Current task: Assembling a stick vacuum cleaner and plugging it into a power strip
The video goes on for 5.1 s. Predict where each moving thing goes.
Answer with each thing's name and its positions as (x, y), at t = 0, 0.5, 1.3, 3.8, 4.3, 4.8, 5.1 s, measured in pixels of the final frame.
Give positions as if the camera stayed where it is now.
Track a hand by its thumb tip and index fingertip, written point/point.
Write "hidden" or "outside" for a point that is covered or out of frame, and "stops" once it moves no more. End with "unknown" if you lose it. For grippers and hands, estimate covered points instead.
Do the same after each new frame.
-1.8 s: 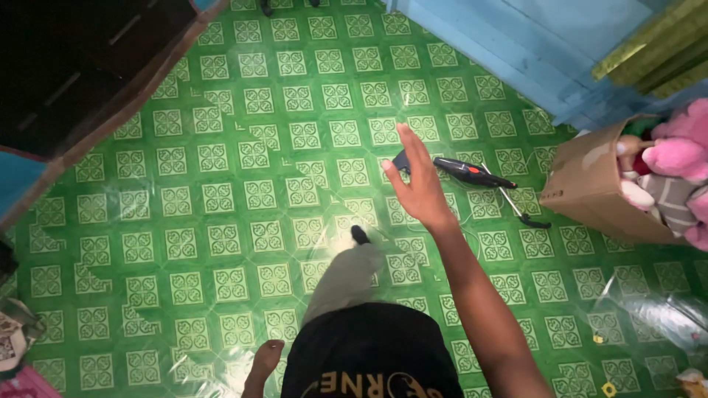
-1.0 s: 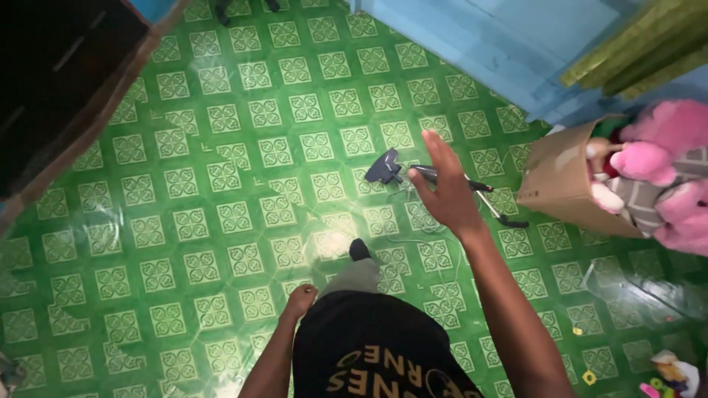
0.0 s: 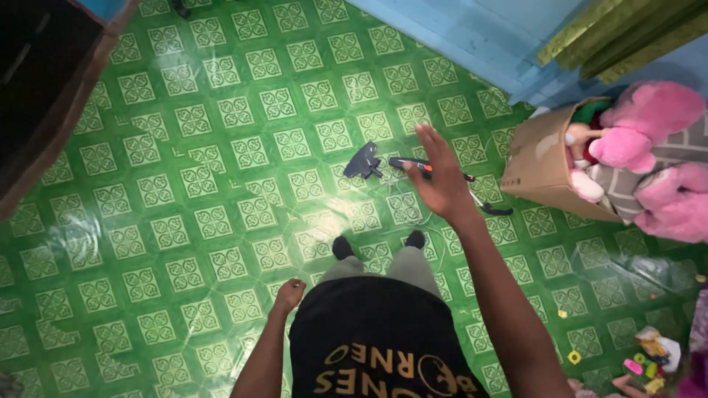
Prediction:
left hand: (308, 279)/(303, 279) (348, 273)/(344, 275) (410, 271)/(407, 270) unknown
right hand: (405, 166)/(416, 128) (451, 136)/(456, 97) (509, 130)/(502, 95) (399, 163)/(401, 141) (391, 169)/(392, 152) (393, 157)/(386, 139) (389, 163)/(384, 145)

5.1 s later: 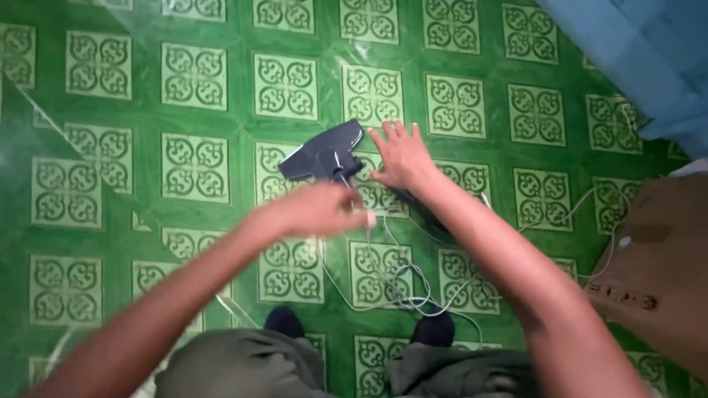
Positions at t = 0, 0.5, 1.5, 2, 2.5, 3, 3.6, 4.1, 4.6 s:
dark gray vacuum floor nozzle: (324, 153) (324, 153) (320, 146) (321, 150) (323, 138) (326, 138) (325, 139) (321, 139) (319, 146)
black vacuum body with orange button: (429, 214) (429, 214) (440, 213) (442, 216) (449, 218) (456, 216) (452, 214) stops
left hand: (372, 222)/(356, 216) (368, 198)/(345, 220) (347, 172)/(341, 184) (350, 171)/(348, 183) (357, 156)/(355, 167) (374, 169)/(366, 170) (381, 170)/(373, 170) (382, 170)/(372, 168) (397, 189)/(377, 184)
right hand: (371, 176)/(372, 131) (396, 191)/(403, 151) (388, 197)/(394, 166) (388, 208)/(391, 176) (392, 206)/(396, 181) (389, 207)/(394, 181) (377, 199)/(383, 169) (370, 183)/(376, 168) (378, 189)/(378, 168)

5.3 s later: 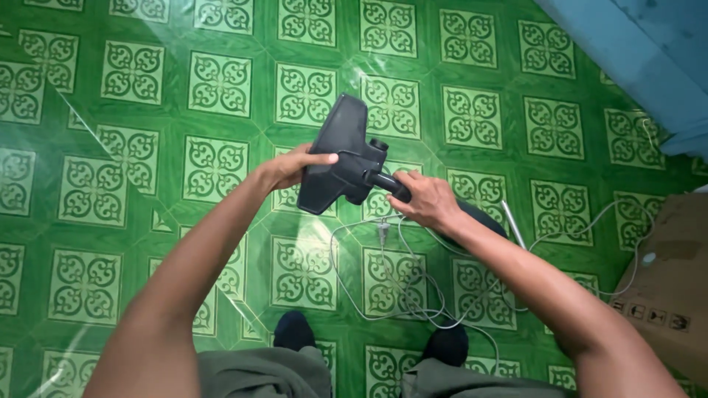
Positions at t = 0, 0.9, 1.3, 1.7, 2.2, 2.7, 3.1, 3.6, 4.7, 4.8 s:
dark gray vacuum floor nozzle: (338, 156) (341, 155) (347, 155) (347, 156) (345, 159) (347, 164) (350, 164) (342, 166) (330, 170) (329, 172)
black vacuum body with orange button: (472, 221) (477, 226) (476, 225) (475, 224) (476, 223) (476, 226) (479, 224) (471, 226) (432, 215) (432, 217)
left hand: (339, 162)/(341, 150) (356, 169)/(346, 157) (362, 171)/(349, 157) (362, 170)/(350, 157) (362, 172)/(348, 158) (365, 175)/(350, 165) (365, 178)/(353, 164) (357, 179)/(346, 164) (346, 178)/(333, 167) (341, 178)/(329, 167)
right hand: (388, 200)/(395, 179) (394, 213)/(404, 195) (394, 209)/(404, 191) (395, 208)/(404, 192) (396, 212)/(401, 195) (397, 212)/(405, 195) (398, 213)/(403, 197) (392, 220)/(394, 191) (436, 247)/(426, 193) (438, 246)/(426, 193)

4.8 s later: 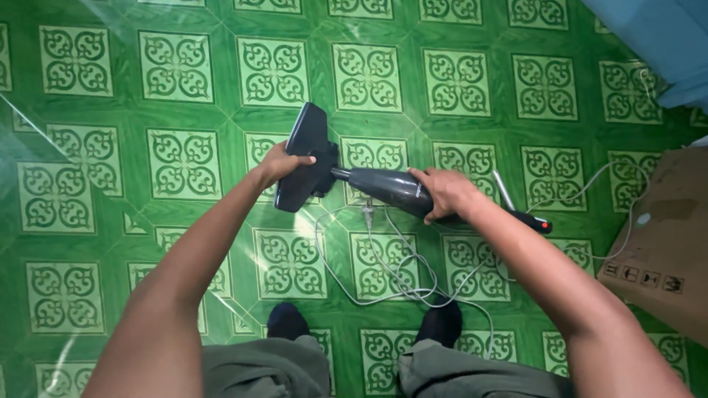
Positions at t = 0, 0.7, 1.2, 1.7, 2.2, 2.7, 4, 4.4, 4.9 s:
dark gray vacuum floor nozzle: (306, 156) (304, 160) (300, 160) (298, 159) (296, 161) (298, 162) (298, 175) (298, 175) (302, 170)
left hand: (320, 163)/(306, 150) (313, 174)/(285, 143) (331, 195)/(345, 165) (343, 177)/(347, 165) (344, 184)/(344, 170) (339, 190)/(345, 172) (319, 182)/(301, 161) (320, 181)/(300, 159) (326, 177)/(307, 157)

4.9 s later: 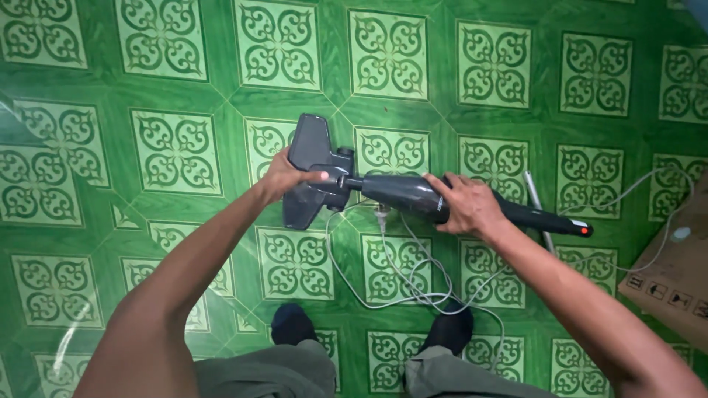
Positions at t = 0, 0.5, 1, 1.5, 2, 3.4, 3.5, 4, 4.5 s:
dark gray vacuum floor nozzle: (310, 170) (313, 167) (303, 164) (301, 171) (301, 171) (134, 221) (130, 222) (132, 218) (144, 228)
black vacuum body with orange button: (435, 200) (435, 198) (425, 194) (444, 201) (442, 196) (281, 196) (276, 195) stops
left hand: (336, 179)/(315, 150) (337, 177)/(310, 146) (320, 169)/(277, 128) (402, 218)/(411, 160) (410, 220)/(434, 168) (252, 226)/(261, 173) (248, 226)/(256, 175) (262, 235)/(268, 165) (344, 211)/(364, 166)
right hand: (440, 231)/(427, 176) (439, 229)/(429, 174) (427, 228)/(417, 167) (474, 249)/(468, 165) (529, 230)/(529, 193) (388, 196)/(384, 178) (385, 194)/(381, 177) (438, 207)/(444, 144) (531, 212)/(548, 200)

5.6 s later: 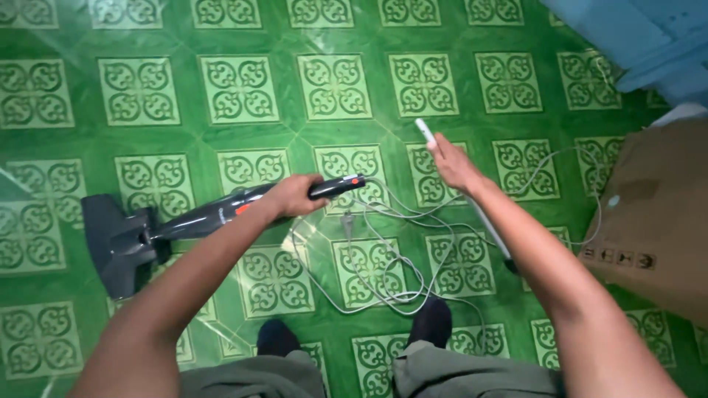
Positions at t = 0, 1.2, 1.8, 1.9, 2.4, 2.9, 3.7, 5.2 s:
dark gray vacuum floor nozzle: (115, 243) (72, 263) (69, 255) (69, 253) (69, 251) (68, 251) (72, 244) (72, 243)
black vacuum body with orange button: (234, 211) (204, 225) stops
silver vacuum pole with black grip: (478, 210) (421, 193) (413, 194) (411, 194) (405, 189) (407, 188) (413, 189) (404, 183)
left hand: (328, 203)/(322, 191) (323, 194)/(297, 217) (325, 203)/(297, 222) (324, 203)/(295, 222) (325, 204)/(296, 222) (326, 205)/(296, 224) (324, 206)/(296, 224) (324, 203)/(296, 219)
right hand: (432, 148)/(431, 146) (358, 198)/(381, 204) (357, 202)/(381, 208) (357, 202)/(381, 208) (351, 203)/(374, 208) stops

